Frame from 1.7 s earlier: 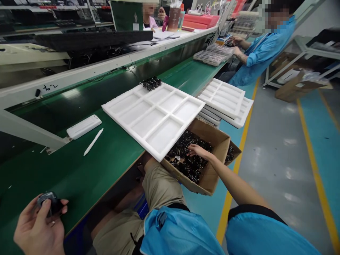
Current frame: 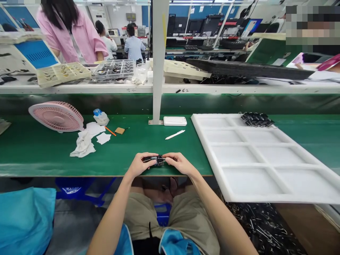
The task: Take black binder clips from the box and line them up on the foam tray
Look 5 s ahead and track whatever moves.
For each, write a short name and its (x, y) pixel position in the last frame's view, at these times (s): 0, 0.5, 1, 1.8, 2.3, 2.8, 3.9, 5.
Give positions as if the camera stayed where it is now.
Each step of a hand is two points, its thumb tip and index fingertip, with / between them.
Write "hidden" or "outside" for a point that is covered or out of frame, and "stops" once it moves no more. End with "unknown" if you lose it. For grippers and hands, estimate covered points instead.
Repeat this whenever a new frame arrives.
white stylus pen: (175, 135) (175, 135) (175, 135) (175, 135) (175, 135) (175, 135) (167, 132) (163, 124)
small dark watch case: (155, 160) (154, 159) (187, 141) hidden hidden hidden hidden hidden
black binder clip: (147, 159) (147, 159) (181, 139) hidden hidden hidden hidden hidden
black binder clip: (161, 160) (160, 159) (194, 144) hidden hidden hidden hidden hidden
left hand: (157, 161)/(158, 156) (158, 161)/(158, 155) (152, 148)/(152, 142) (160, 148)/(156, 147) (159, 147)/(156, 146) (157, 150)/(154, 148) (169, 128)/(166, 128) (163, 121)/(163, 122)
right hand: (165, 159)/(161, 158) (166, 157)/(162, 157) (201, 145)/(199, 144) (251, 117)/(252, 117) (252, 117)/(255, 117) (215, 118)/(214, 117) (170, 120)/(171, 123) (165, 120)/(165, 125)

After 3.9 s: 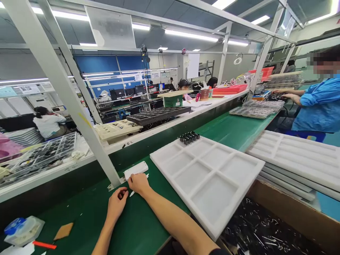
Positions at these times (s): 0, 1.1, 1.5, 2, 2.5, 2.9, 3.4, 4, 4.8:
white stylus pen: (133, 193) (126, 185) (128, 183) (125, 182) (131, 171) (129, 174) stops
left hand: (129, 190)/(127, 189) (121, 185)/(124, 183) (120, 184)/(122, 185) (118, 183)/(120, 183) (124, 187)/(126, 186) (124, 189)/(126, 190) (125, 190)/(127, 189) stops
right hand: (130, 178)/(132, 179) (124, 181)/(127, 186) (123, 183)/(126, 186) (121, 184)/(124, 185) (127, 174)/(128, 180) (124, 178)/(127, 182) (124, 178)/(127, 182) (124, 179)/(127, 182) (125, 176)/(127, 180)

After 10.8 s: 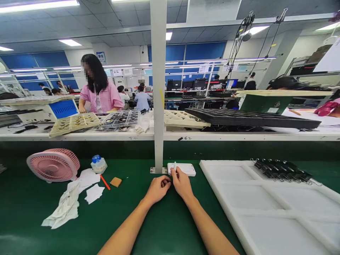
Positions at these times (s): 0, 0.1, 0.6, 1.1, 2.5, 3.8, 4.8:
white stylus pen: (175, 167) (174, 166) (176, 167) (176, 169) (177, 183) (180, 183) (180, 183)
small dark watch case: hidden hidden hidden hidden (110, 208) (186, 226) (171, 244)
left hand: (170, 183)/(172, 183) (170, 183)/(172, 183) (170, 183)/(172, 183) (170, 183)/(171, 182) (114, 206)/(110, 202) (194, 235)/(185, 215) (174, 248)/(173, 231)
right hand: (171, 169)/(173, 176) (172, 169)/(173, 176) (172, 169)/(174, 174) (173, 168)/(176, 176) (182, 187)/(181, 176) outside (180, 221)/(177, 222)

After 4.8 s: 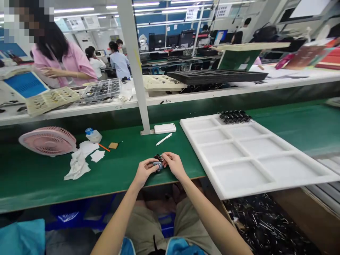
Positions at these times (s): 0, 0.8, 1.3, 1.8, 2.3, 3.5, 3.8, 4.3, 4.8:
small dark watch case: (157, 166) (151, 161) (151, 161) (149, 155) (156, 159) (160, 165) (159, 168) (156, 166) (156, 164)
black binder clip: (159, 158) (161, 157) (157, 161) (153, 160) (155, 165) (152, 167) (151, 168) (150, 167) (149, 166)
black binder clip: hidden hidden hidden hidden hidden (196, 167) (161, 160) (161, 160) (163, 161)
left hand: (159, 166)/(158, 161) (152, 160)/(151, 156) (155, 162)/(153, 158) (150, 155)/(147, 150) (159, 159)/(154, 153) (161, 165)/(159, 161) (161, 169)/(160, 164) (158, 167)/(158, 162) (157, 165)/(157, 160)
right hand: (162, 154)/(161, 157) (167, 153)/(165, 161) (162, 156)/(162, 162) (205, 228)/(198, 226) (257, 201)/(256, 199) (208, 162)/(202, 166) (165, 154)/(164, 159) (165, 156)/(164, 163) (169, 156)/(168, 164)

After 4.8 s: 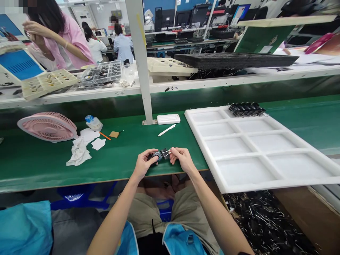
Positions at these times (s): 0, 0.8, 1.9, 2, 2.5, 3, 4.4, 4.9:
small dark watch case: (158, 155) (171, 161) (238, 107) (237, 108) hidden hidden hidden hidden
black binder clip: (150, 157) (163, 161) hidden hidden hidden hidden hidden hidden
black binder clip: (165, 153) (177, 159) hidden hidden hidden hidden hidden hidden
left hand: (158, 157)/(158, 151) (155, 152)/(157, 146) (157, 150)/(158, 147) (157, 150)/(158, 147) (157, 155)/(158, 153) (157, 157)/(159, 157) (124, 148)/(123, 144) (128, 148)/(124, 144)
right hand: (172, 148)/(170, 156) (180, 156)/(178, 157) (234, 113)/(239, 109) (231, 115)/(236, 109) (160, 153)/(164, 154) (144, 142)/(147, 146) unknown

